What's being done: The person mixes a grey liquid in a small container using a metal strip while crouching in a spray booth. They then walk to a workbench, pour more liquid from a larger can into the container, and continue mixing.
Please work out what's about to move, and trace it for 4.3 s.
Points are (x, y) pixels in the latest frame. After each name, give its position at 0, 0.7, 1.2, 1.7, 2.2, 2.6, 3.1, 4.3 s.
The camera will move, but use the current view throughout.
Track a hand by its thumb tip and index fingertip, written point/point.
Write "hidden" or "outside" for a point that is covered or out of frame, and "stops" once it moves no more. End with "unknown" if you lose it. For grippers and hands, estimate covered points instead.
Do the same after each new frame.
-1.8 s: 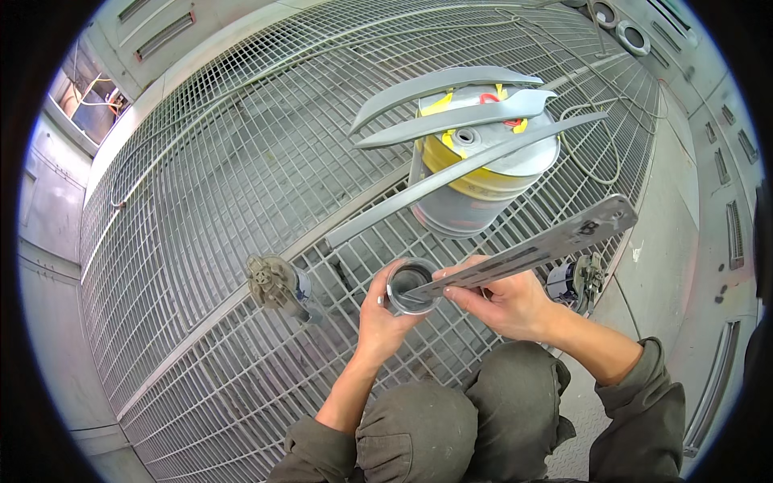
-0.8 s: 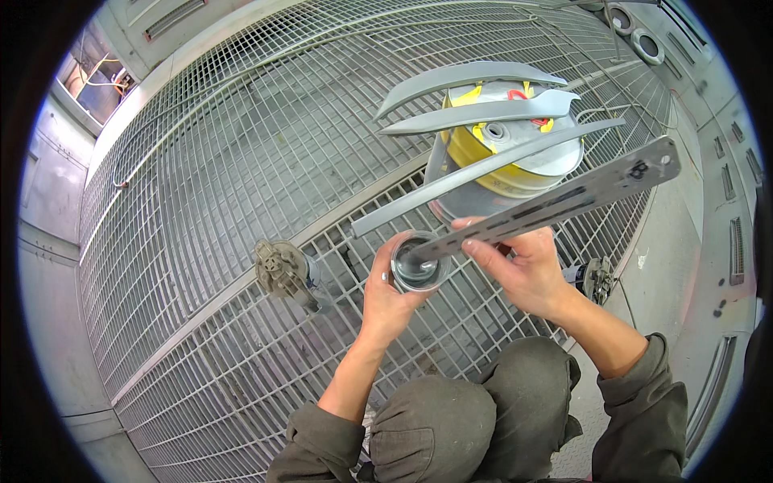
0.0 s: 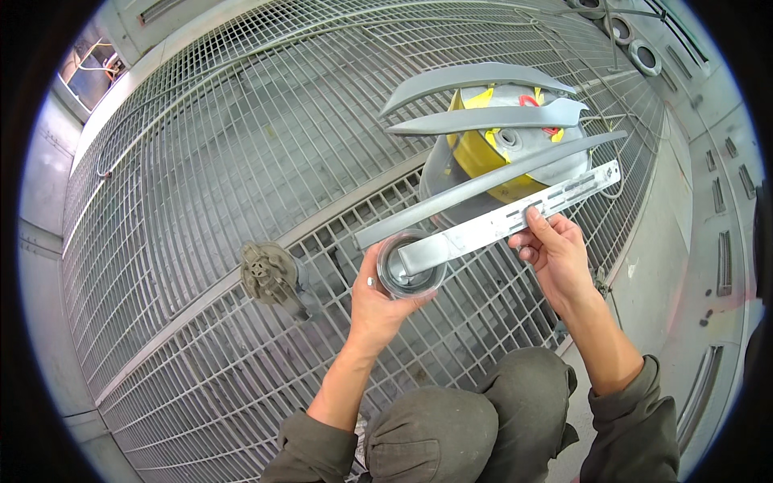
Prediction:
small clear mixing cup: (411, 266) (405, 267) (414, 269) (420, 268) (417, 267) (410, 268) (410, 267) (583, 301)
slotted metal mixing strip: (513, 219) (497, 217) (547, 206) (561, 235) (518, 216) (498, 222) (500, 224) (591, 130)
left hand: (438, 294)/(402, 236) (430, 292)/(395, 242) (433, 294)/(404, 243) (434, 292)/(405, 239) (438, 294)/(403, 244) (432, 294)/(398, 244) (434, 291)/(401, 241) (588, 347)/(577, 258)
right hand: (534, 208)/(522, 220) (523, 201)/(512, 215) (500, 233)/(498, 224) (473, 254)/(470, 241) (530, 209)/(522, 215) (530, 204)/(521, 213) (531, 207)/(520, 217) (586, 317)/(567, 316)

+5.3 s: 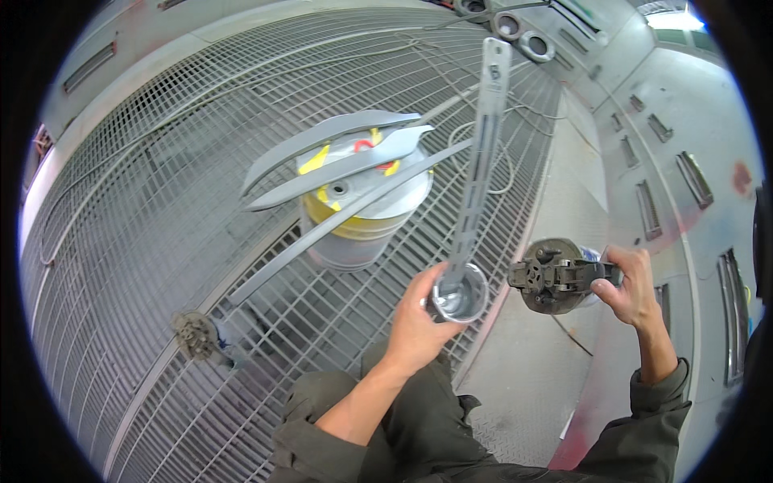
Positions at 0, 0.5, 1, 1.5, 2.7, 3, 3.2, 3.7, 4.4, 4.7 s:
small clear mixing cup: (458, 293) (463, 289) (466, 288) (468, 288) (464, 298) (444, 297) (411, 293) (403, 295) (458, 312) (450, 300)
slotted metal mixing strip: (481, 163) (489, 155) (495, 152) (497, 157) (478, 172) (429, 159) (385, 166) (378, 171) (545, 208) (572, 234)
paint can with pouring lid: (558, 275) (548, 276) (549, 271) (549, 275) (560, 287) (556, 285) (495, 291) (467, 282) (500, 280) (500, 280)
left hand: (467, 319)/(444, 265) (473, 315)/(452, 260) (478, 313)/(456, 259) (481, 314)/(459, 259) (480, 326)/(459, 270) (463, 330)/(434, 266) (436, 326)/(394, 258) (422, 326)/(388, 264) (469, 336)/(453, 285) (463, 329)/(445, 273)
right hand: (589, 284)/(611, 274) (604, 303)/(634, 269) (624, 285)/(640, 263) (623, 295)/(641, 267) (604, 297)/(633, 269) (617, 248)/(593, 276) (525, 272)/(511, 275) (464, 306)/(465, 306) (510, 270)/(510, 257) (509, 289)/(507, 275)

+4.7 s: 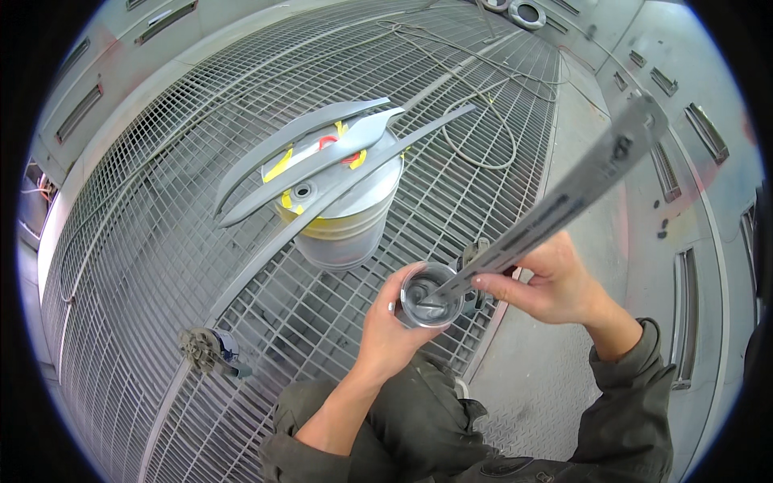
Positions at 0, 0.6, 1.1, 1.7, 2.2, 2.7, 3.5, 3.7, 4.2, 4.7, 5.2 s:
small clear mixing cup: (430, 296) (423, 288) (424, 288) (422, 285) (421, 284) (423, 282) (420, 282) (422, 285) (419, 284) (399, 281) (327, 308)
slotted metal mixing strip: (556, 208) (563, 238) (563, 243) (563, 250) (560, 252) (562, 253) (559, 246) (559, 247) (559, 257) (562, 231) (441, 211)
left hand: (447, 327)/(422, 266) (444, 314)/(416, 262) (441, 315)/(415, 259) (440, 309)/(415, 259) (439, 312)/(412, 255) (439, 310)/(414, 255) (435, 311)/(409, 255) (438, 313)/(412, 255) (436, 312)/(407, 255) (423, 311)/(389, 248) (351, 337)/(319, 276)
right hand: (479, 285)/(475, 268) (475, 286)/(462, 263) (477, 285)/(467, 256) (483, 282)/(470, 257) (482, 289)/(469, 263) (481, 290)/(466, 265) (476, 287)/(463, 261) (479, 276)/(471, 246) (478, 277)/(469, 248) (469, 265)/(459, 240) (364, 284)/(349, 260)

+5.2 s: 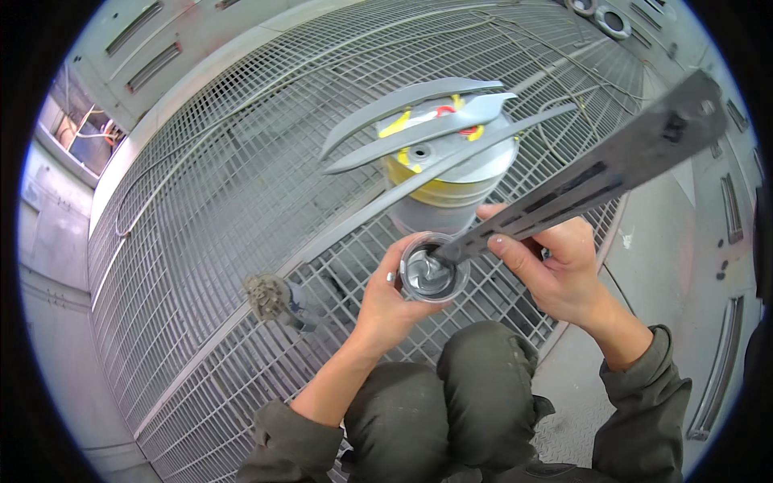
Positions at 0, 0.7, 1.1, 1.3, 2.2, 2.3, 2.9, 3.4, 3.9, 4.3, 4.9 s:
small clear mixing cup: (434, 269) (380, 281) (371, 274) (368, 273) (362, 269) (361, 269) (367, 273) (378, 272) (370, 276) (361, 276) (361, 278)
slotted metal mixing strip: (580, 184) (449, 194) (428, 192) (427, 178) (433, 210) (433, 209) (442, 203) (456, 214) (435, 213) (426, 222) (422, 225)
left hand: (452, 303)/(430, 236) (403, 307)/(372, 257) (394, 300)/(362, 253) (391, 296)/(359, 251) (385, 292)/(351, 245) (383, 292)/(351, 246) (386, 295)/(357, 250) (396, 292)/(365, 250) (390, 294)/(357, 253) (380, 292)/(349, 256) (384, 302)/(348, 257)
right hand: (497, 242)/(487, 215) (400, 257)/(386, 230) (389, 248)/(375, 221) (390, 231)/(382, 203) (448, 194)/(447, 206) (447, 194)/(446, 206) (440, 202)/(439, 202) (401, 255)/(396, 241) (441, 210)/(437, 212) (452, 195)/(447, 207) (452, 196)/(447, 207)

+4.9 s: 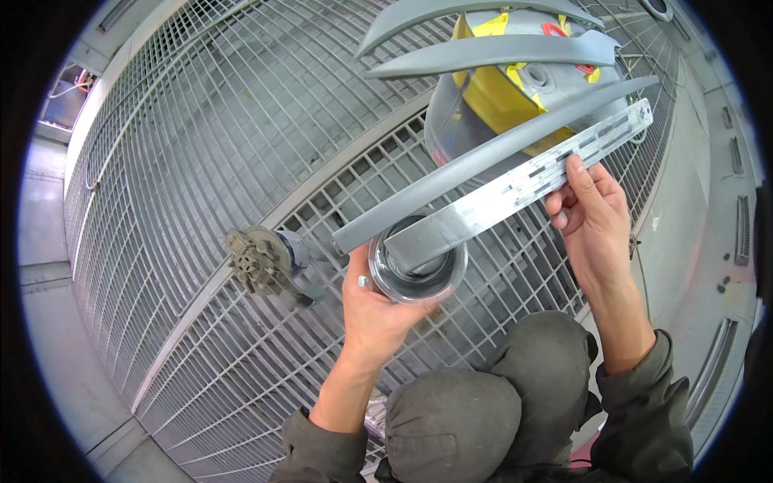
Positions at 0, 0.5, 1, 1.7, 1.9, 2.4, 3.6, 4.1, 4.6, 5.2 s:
small clear mixing cup: (417, 256) (416, 246) (416, 233) (399, 241) (397, 243) (419, 245) (410, 242) (410, 241) (370, 356) (255, 395)
slotted metal mixing strip: (522, 186) (546, 164) (540, 155) (525, 158) (521, 158) (560, 169) (535, 162) (529, 169) (255, 251) (162, 365)
left hand: (454, 298)/(392, 218) (452, 284)/(403, 203) (447, 269)/(403, 193) (434, 275)/(393, 205) (435, 274)/(393, 205) (448, 277)/(411, 205) (443, 281)/(396, 200) (444, 281)/(399, 201) (400, 381)/(357, 317) (281, 403)/(236, 375)
right hand: (579, 158)/(564, 170) (566, 154)/(551, 165) (555, 145)/(543, 160) (539, 147)/(529, 164) (536, 148)/(526, 162) (500, 230)/(503, 212) (554, 152)/(541, 164) (558, 154)/(545, 165) (336, 369)/(322, 335) (281, 274)/(314, 272)

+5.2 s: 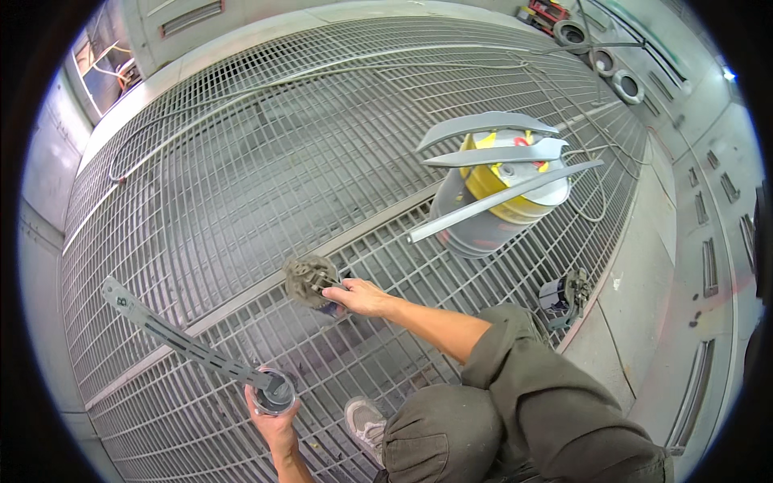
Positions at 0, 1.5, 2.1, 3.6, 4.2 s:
small clear mixing cup: (273, 392) (468, 334) (512, 305) (519, 301) (519, 300)
slotted metal mixing strip: (184, 342) (496, 235) (552, 210) stops
paint can with pouring lid: (315, 284) (568, 290) stops
left hand: (298, 402)/(257, 371) (471, 355)/(464, 313) (517, 327)/(509, 278) (524, 323)/(513, 272) (524, 323)/(513, 272)
right hand: (322, 292)/(340, 302) (600, 325)/(623, 292) (631, 303)/(646, 277) (641, 290)/(658, 269) (636, 307)/(659, 266)

